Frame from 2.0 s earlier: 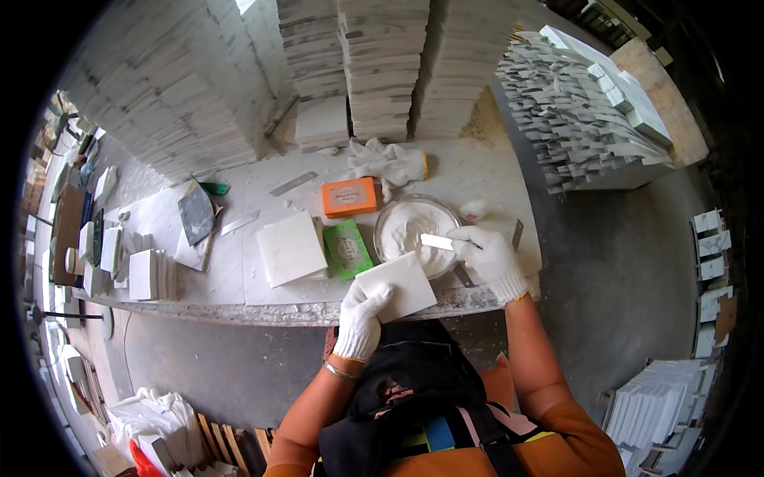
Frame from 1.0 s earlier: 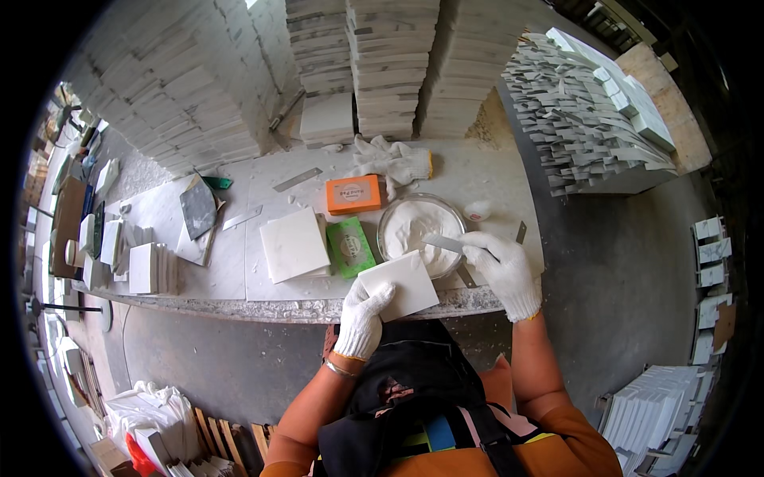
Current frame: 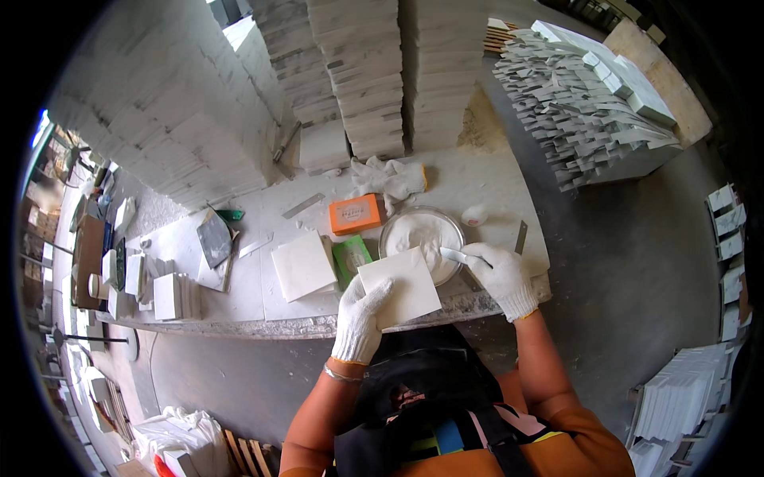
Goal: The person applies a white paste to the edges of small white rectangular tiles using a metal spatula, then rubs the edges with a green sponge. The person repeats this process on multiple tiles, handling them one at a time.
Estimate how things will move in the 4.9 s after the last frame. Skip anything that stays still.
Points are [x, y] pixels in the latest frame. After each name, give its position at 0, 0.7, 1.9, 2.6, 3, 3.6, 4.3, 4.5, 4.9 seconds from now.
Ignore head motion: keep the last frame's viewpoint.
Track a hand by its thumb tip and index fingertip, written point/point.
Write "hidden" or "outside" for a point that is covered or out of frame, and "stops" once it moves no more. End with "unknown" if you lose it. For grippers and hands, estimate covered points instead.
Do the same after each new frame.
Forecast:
white square tile: [400, 287] [313, 277] [314, 275] [315, 277] [314, 275] [314, 275] [315, 277] [344, 296] [389, 316]
flat metal spatula blade: [461, 258] [456, 259] [342, 265] [337, 268] [333, 270] [330, 269] [394, 268] [422, 282] [442, 279]
left hand: [387, 282]/[387, 267] [302, 262]/[309, 245] [327, 302]/[299, 256] [330, 302]/[301, 257] [327, 300]/[298, 255] [327, 302]/[300, 258] [329, 297]/[299, 255] [370, 331]/[322, 272] [387, 347]/[384, 292]
right hand: [470, 257]/[467, 250] [474, 271]/[472, 249] [362, 269]/[352, 257] [358, 277]/[347, 262] [354, 278]/[343, 263] [349, 276]/[339, 265] [412, 282]/[407, 261] [440, 296]/[435, 282] [452, 296]/[450, 287]

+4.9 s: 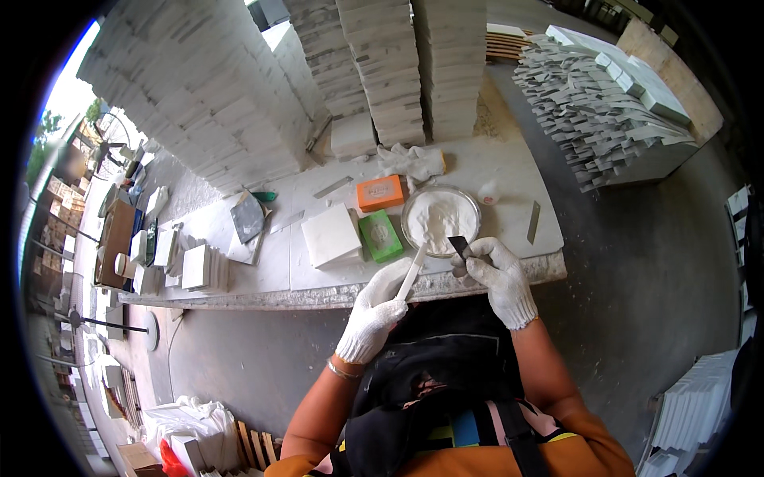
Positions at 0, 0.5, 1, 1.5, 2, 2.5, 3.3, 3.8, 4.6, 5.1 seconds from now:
white square tile: [409, 278] [419, 278] [471, 261] [531, 290] [541, 279] [534, 248] [541, 246] [542, 247] [541, 243] [540, 219]
flat metal spatula blade: [461, 248] [422, 294] [493, 288] [549, 281] [590, 274] [574, 251] [558, 255] [558, 246] [581, 255] [586, 253]
flat metal spatula blade: [534, 222] [534, 222] [534, 222] [534, 222] [534, 222] [536, 203] [527, 160] stops
left hand: [406, 303]/[407, 260] [399, 268]/[441, 280] [456, 271]/[481, 270] [527, 293]/[525, 284] [538, 264]/[538, 261] [537, 239]/[532, 213] [545, 276]/[544, 232] [543, 276]/[544, 233] [540, 273]/[544, 231] [536, 221]/[532, 223]
right hand: [469, 264]/[468, 257] [440, 284]/[433, 272] [491, 274]/[493, 261] [597, 288]/[598, 281] [596, 285]/[592, 281] [584, 263]/[582, 253] [570, 260]/[568, 253] [568, 256]/[566, 248] [587, 271]/[586, 256] [592, 268]/[588, 258]

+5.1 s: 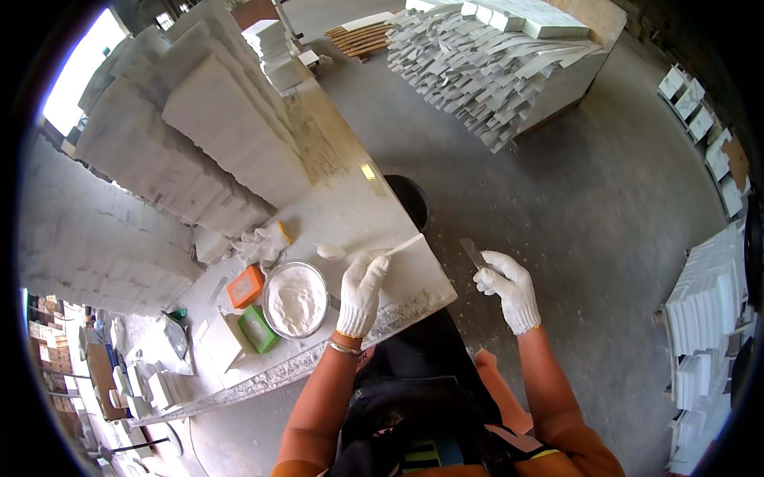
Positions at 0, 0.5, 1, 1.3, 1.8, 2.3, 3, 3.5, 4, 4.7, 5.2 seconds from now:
white square tile: [394, 250] [424, 290] [409, 279] [411, 275] [404, 265] [398, 267] [396, 268] [396, 268] [401, 265] stops
flat metal spatula blade: [475, 255] [476, 258] [475, 255] [472, 258] [462, 249] [402, 264] [408, 270] [410, 269] [410, 257] [422, 251] [432, 247]
left hand: [384, 259]/[389, 255] [389, 260]/[408, 262] [408, 249]/[398, 237] [412, 249]/[397, 224] [400, 262]/[394, 238] [396, 267]/[393, 255] stops
right hand: [485, 272]/[482, 257] [487, 273]/[484, 259] [486, 272]/[486, 255] [484, 275]/[482, 257] [477, 263]/[474, 247] [423, 255]/[411, 248] [428, 261]/[416, 255] [430, 260]/[419, 253] [438, 265]/[426, 249] [441, 269]/[435, 249] [448, 266]/[442, 245]

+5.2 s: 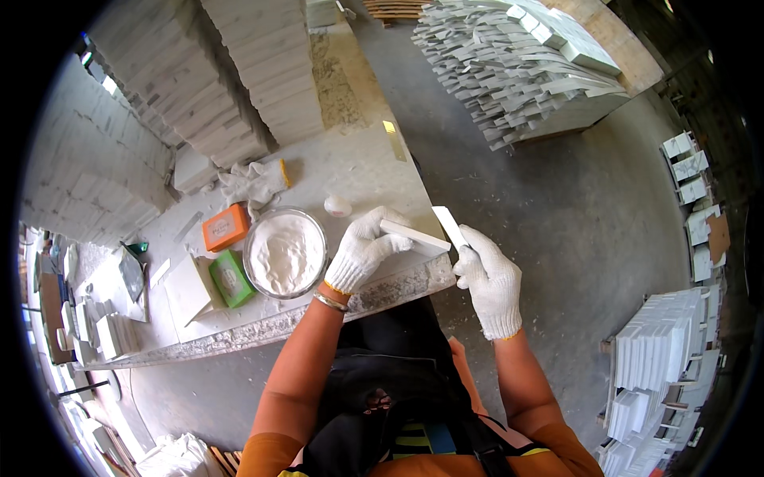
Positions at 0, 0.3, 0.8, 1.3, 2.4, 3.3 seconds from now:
flat metal spatula blade: [451, 228] [446, 230] [440, 228] [461, 219] hidden [419, 235]
left hand: [411, 244]/[406, 231] [411, 243]/[407, 231] [409, 244]/[403, 232] [403, 237]/[400, 224] [414, 256]/[406, 231] [395, 243]/[407, 228]
right hand: [463, 251]/[462, 228] [461, 250]/[460, 230] [450, 252]/[452, 230] [473, 254]/[476, 225] [428, 267]/[429, 259] [439, 228]/[429, 223]

